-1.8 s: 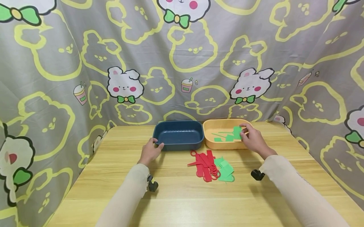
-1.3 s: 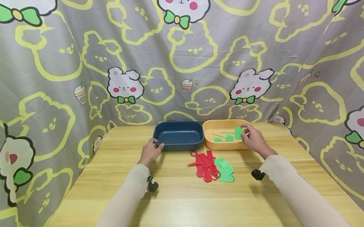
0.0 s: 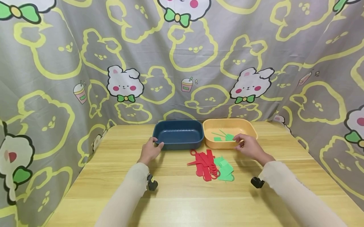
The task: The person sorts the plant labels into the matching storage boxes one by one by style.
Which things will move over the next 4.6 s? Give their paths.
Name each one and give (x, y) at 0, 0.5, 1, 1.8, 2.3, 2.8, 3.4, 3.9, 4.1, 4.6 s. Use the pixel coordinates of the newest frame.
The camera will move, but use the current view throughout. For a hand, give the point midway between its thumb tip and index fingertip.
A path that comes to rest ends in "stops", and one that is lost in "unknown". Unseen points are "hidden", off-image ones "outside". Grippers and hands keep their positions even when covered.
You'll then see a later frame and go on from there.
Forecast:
green T-shaped plant label: (224, 164) (224, 164) (225, 165) (227, 164) (228, 164) (229, 161) (229, 157) (230, 150) (231, 147) (231, 144)
right hand: (236, 146) (228, 161) (226, 169) (228, 167) (231, 162) (232, 159) (232, 155) (233, 149) (234, 147) (235, 142)

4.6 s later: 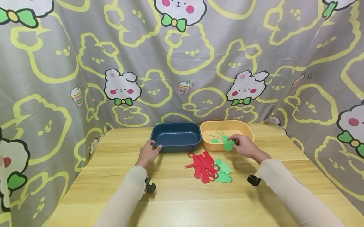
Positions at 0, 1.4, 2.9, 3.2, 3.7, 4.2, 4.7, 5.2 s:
green T-shaped plant label: (229, 145) (231, 133) (228, 140) stops
green T-shaped plant label: (226, 169) (226, 169) (226, 169) (224, 168) (226, 165) (228, 162) (228, 158) (227, 155)
right hand: (232, 144) (235, 133) (225, 162) (223, 170) (226, 164) (229, 158) (230, 155) (229, 152)

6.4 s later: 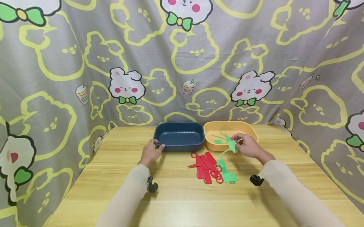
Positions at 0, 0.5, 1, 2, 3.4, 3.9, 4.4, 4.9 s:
green T-shaped plant label: (231, 146) (232, 143) (232, 139) (237, 131) (234, 141) stops
green T-shaped plant label: (230, 177) (230, 177) (230, 177) (230, 177) (230, 177) (229, 175) (229, 172) (230, 166)
right hand: (236, 143) (236, 140) (237, 136) (241, 129) (229, 175) (229, 175) (231, 171) (230, 161)

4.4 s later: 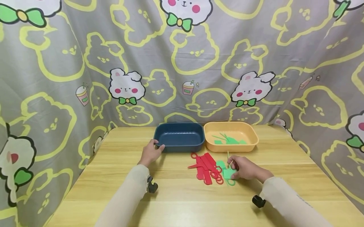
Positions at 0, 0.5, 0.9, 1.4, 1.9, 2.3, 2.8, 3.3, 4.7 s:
green T-shaped plant label: (229, 173) (231, 167) (231, 160) (231, 152) (233, 147) (234, 143) stops
right hand: (231, 172) (230, 162) (232, 158) (232, 150) (235, 143) (236, 140) (237, 137) (237, 135) (222, 161)

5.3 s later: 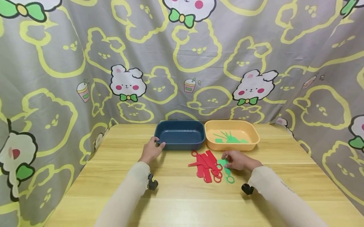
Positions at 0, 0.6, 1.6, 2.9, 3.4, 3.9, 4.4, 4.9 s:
green T-shaped plant label: (222, 163) (221, 163) (222, 162) (228, 152) (228, 145) (229, 140) (231, 136) (233, 134)
right hand: (225, 165) (229, 164) (228, 159) (232, 147) (233, 140) (235, 136) (239, 132) (241, 130)

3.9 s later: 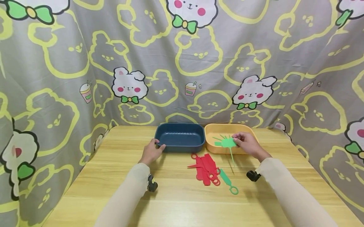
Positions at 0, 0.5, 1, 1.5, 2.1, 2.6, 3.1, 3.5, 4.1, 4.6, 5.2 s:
green T-shaped plant label: (229, 143) (231, 139) (233, 137) (235, 134) (239, 133) (240, 132) (233, 142) stops
right hand: (234, 139) (238, 135) (241, 133) (243, 131) (247, 129) (248, 130) (242, 136) (231, 153) (223, 177) (227, 175) (228, 174)

